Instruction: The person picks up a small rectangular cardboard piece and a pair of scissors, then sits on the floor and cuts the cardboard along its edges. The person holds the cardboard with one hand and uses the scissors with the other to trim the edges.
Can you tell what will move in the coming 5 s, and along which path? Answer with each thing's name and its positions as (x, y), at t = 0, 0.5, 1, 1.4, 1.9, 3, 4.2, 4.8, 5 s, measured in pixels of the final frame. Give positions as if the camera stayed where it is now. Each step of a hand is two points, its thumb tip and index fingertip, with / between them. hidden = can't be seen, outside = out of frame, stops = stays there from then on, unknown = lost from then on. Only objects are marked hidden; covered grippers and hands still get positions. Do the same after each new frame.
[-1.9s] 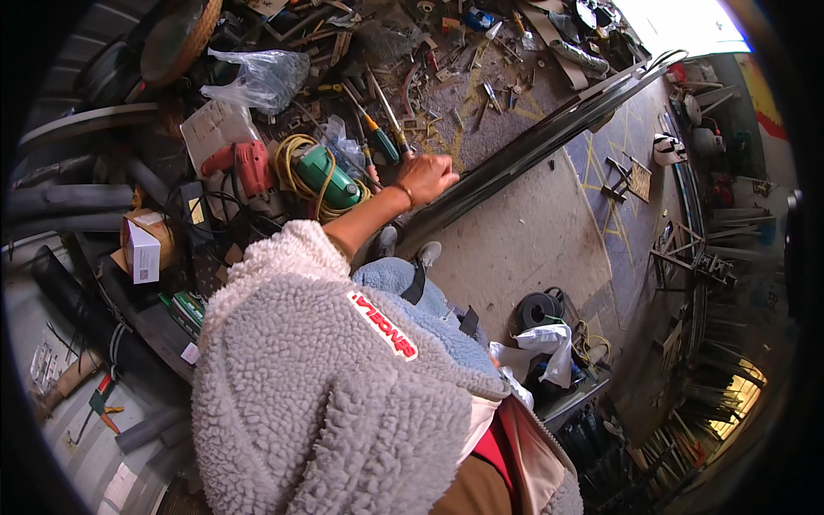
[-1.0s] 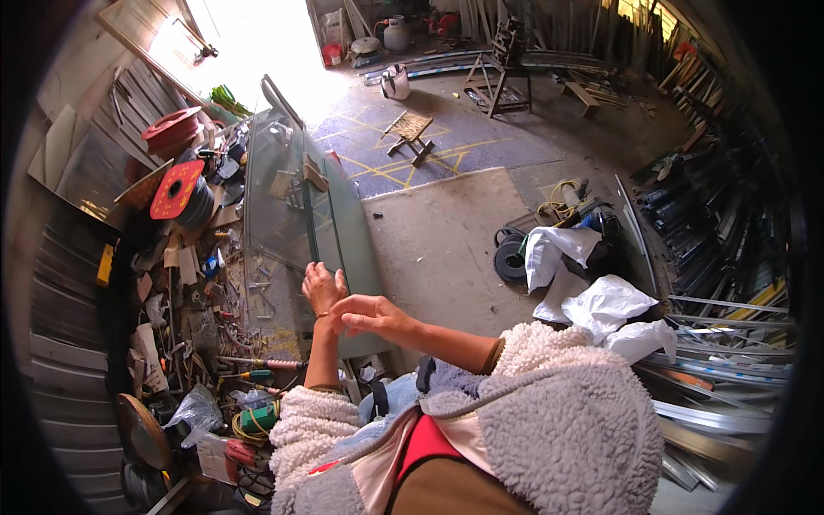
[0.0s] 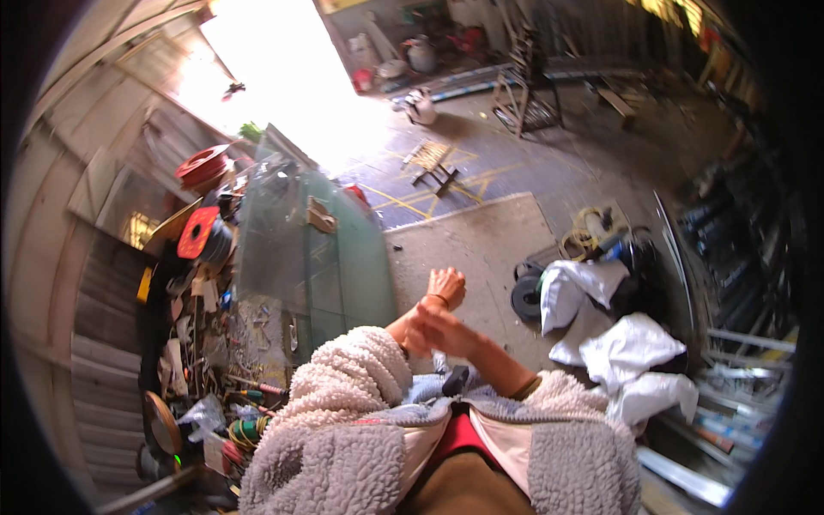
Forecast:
left hand: (461, 290)/(455, 283) (438, 257)/(429, 251) (440, 232)/(436, 226) (449, 202)/(446, 197) (445, 138)/(455, 147) (405, 180)/(395, 179) (397, 167)/(393, 172) (417, 129)/(418, 137) (405, 82)/(412, 81)
right hand: (420, 302)/(423, 340) (388, 240)/(402, 277) (399, 191)/(404, 228) (418, 153)/(426, 184) (422, 123)/(421, 131) (502, 117)/(488, 125) (497, 132)/(500, 135) (446, 103)/(450, 107) (402, 80)/(398, 84)

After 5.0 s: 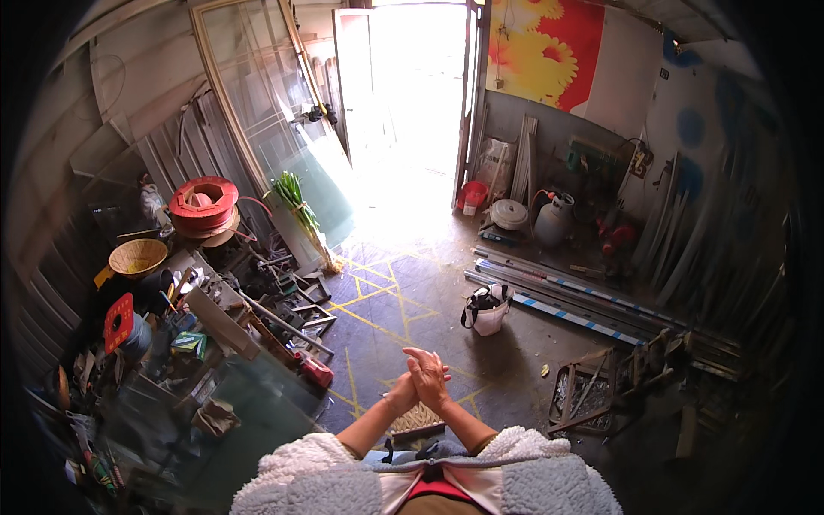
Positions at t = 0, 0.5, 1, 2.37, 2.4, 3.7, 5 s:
left hand: (420, 368)/(436, 369) (283, 482)/(279, 486) (397, 390)/(386, 378) (322, 440)/(326, 440) (320, 462)/(322, 464) outside outside
right hand: (413, 368)/(410, 362) (504, 459)/(505, 469) (428, 382)/(420, 381) (371, 416)/(380, 417) (391, 421)/(402, 422) (488, 405)/(498, 411) (535, 414)/(540, 416)

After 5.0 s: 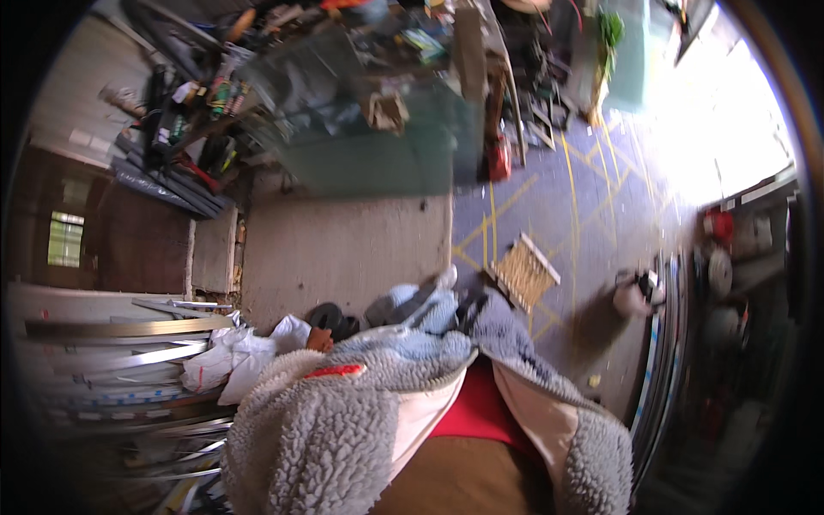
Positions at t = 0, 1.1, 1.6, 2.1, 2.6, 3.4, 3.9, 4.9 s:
blue and black battery pack: hidden hidden (430, 28) (430, 28) (430, 28) (422, 22) outside outside
left hand: (338, 324)/(336, 330) (343, 227)/(344, 231) (366, 229)/(368, 233) (400, 270)/(402, 276) (425, 293)/(424, 300) (440, 281)/(438, 286) (440, 269)/(437, 273) (463, 48)/(467, 46)
right hand: (559, 393)/(557, 398) (528, 270)/(525, 275) (545, 81)/(540, 85) (466, 29)/(466, 33) (442, 22)/(436, 20) (421, 22)/(429, 18) outside outside

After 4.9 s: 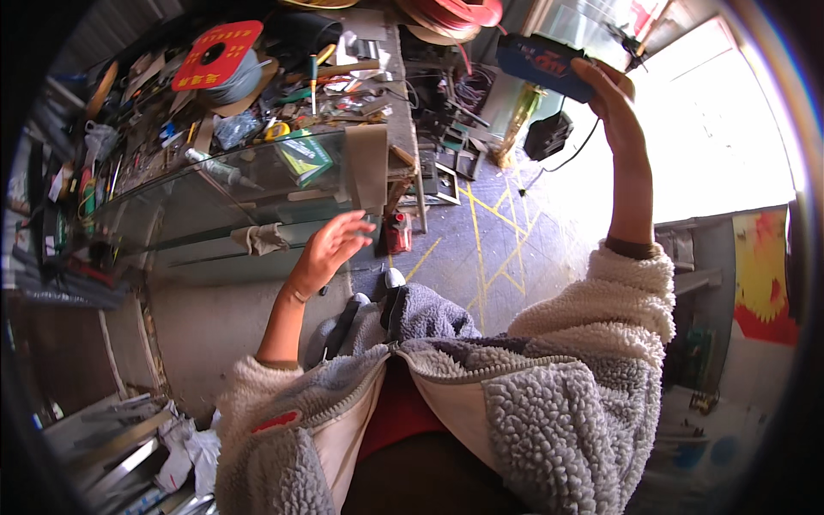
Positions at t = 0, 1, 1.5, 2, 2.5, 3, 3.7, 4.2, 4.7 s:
blue and black battery pack: (545, 66) (443, 200) (470, 252) (433, 277) (392, 267) (396, 258) (448, 248) (523, 183) (553, 159)
black battery charger with cord: (547, 135) (514, 250) hidden hidden hidden hidden hidden (532, 214) (539, 198)
left hand: (360, 241)/(364, 215) (421, 178)/(450, 174) (451, 227)/(478, 219) (422, 257)/(436, 255) (375, 239)/(403, 251) (378, 229)/(410, 240) (431, 211)/(461, 234) (497, 160)/(526, 184) (527, 134)/(555, 156)
right hand: (577, 63)/(576, 71) (569, 228)/(561, 219) (523, 231)/(523, 215) (523, 251)/(525, 245) (568, 303)/(562, 297) (566, 296)/(559, 290) (491, 274)/(494, 271) (562, 239)/(562, 238) (568, 231)/(564, 236)

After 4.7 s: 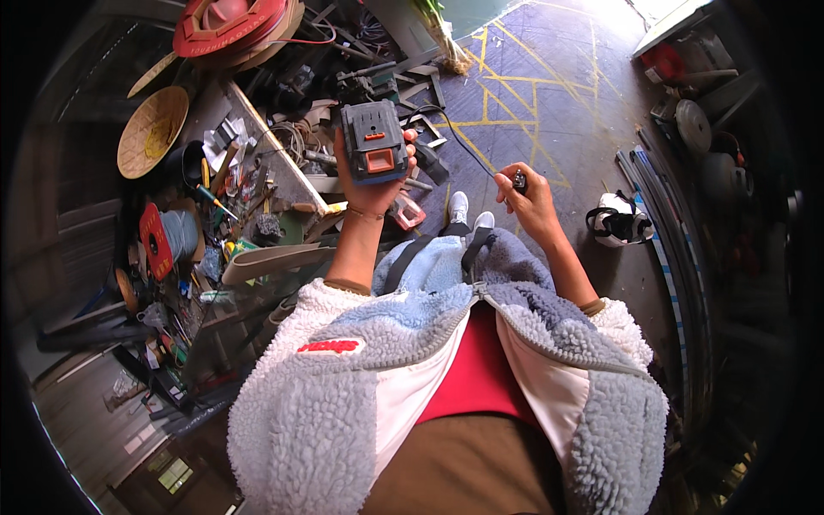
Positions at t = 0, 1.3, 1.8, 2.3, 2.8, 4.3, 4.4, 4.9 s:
blue and black battery pack: (373, 142) (411, 78) (429, 93) (414, 79) (422, 74) (418, 60) (421, 53) (428, 42)
black battery charger with cord: (431, 164) (485, 66) (513, 19) (475, 41) (464, 50) (462, 65) stops
left hand: (338, 130)/(393, 114) (410, 70)/(452, 70) (396, 76)/(467, 82) (392, 64)/(408, 68) (415, 51)/(414, 63) (395, 31)/(409, 57) (393, 30)/(406, 42) (439, 80)/(405, 22)
right hand: (498, 176)/(501, 181) (521, 89)/(488, 75) (553, 25)/(503, 2) (513, 30)/(473, 29) (491, 36)/(457, 39) (460, 35)/(447, 35) (465, 34)/(449, 45) (472, 39)/(450, 52)

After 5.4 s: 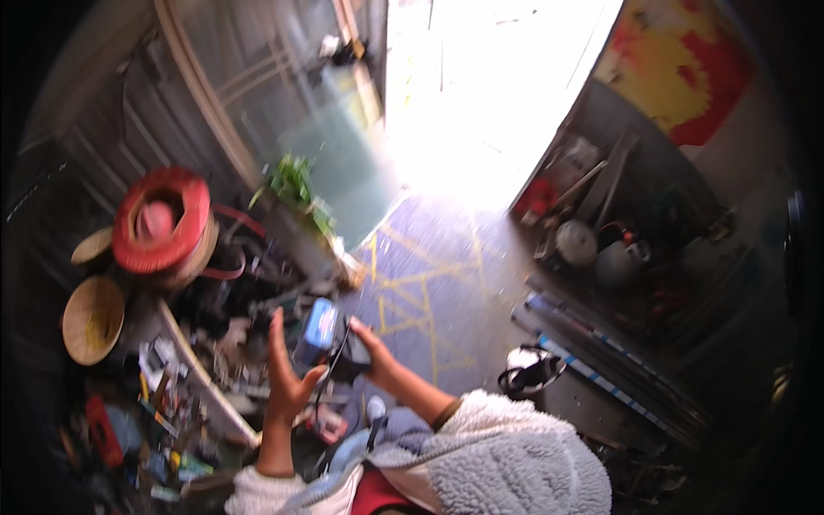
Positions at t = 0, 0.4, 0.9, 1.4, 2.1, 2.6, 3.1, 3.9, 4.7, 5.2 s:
blue and black battery pack: (319, 331) (325, 309) (337, 316) (359, 320) (440, 204) (466, 118) (476, 80) (490, 43) (506, 27) (528, 32)
black battery charger with cord: (350, 351) (353, 342) (373, 338) (395, 335) (466, 202) (487, 124) (493, 85) (501, 48) (515, 31) (535, 36)
left hand: (323, 367)/(277, 317) (305, 328)/(269, 278) (340, 361)/(291, 296) (376, 346)/(347, 284) (458, 202)/(430, 187) (481, 125)/(453, 109) (489, 85)/(465, 72) (498, 47)/(484, 39) (513, 29)/(502, 25) (532, 32)/(527, 32)
right hand: (355, 318)/(341, 318) (357, 318)/(352, 308) (379, 306)/(363, 315) (402, 302)/(381, 315) (472, 255)/(466, 255) (504, 137)/(491, 137) (506, 92)/(495, 98) (508, 56)/(504, 59) (527, 49)/(526, 50) (542, 47)/(532, 47)

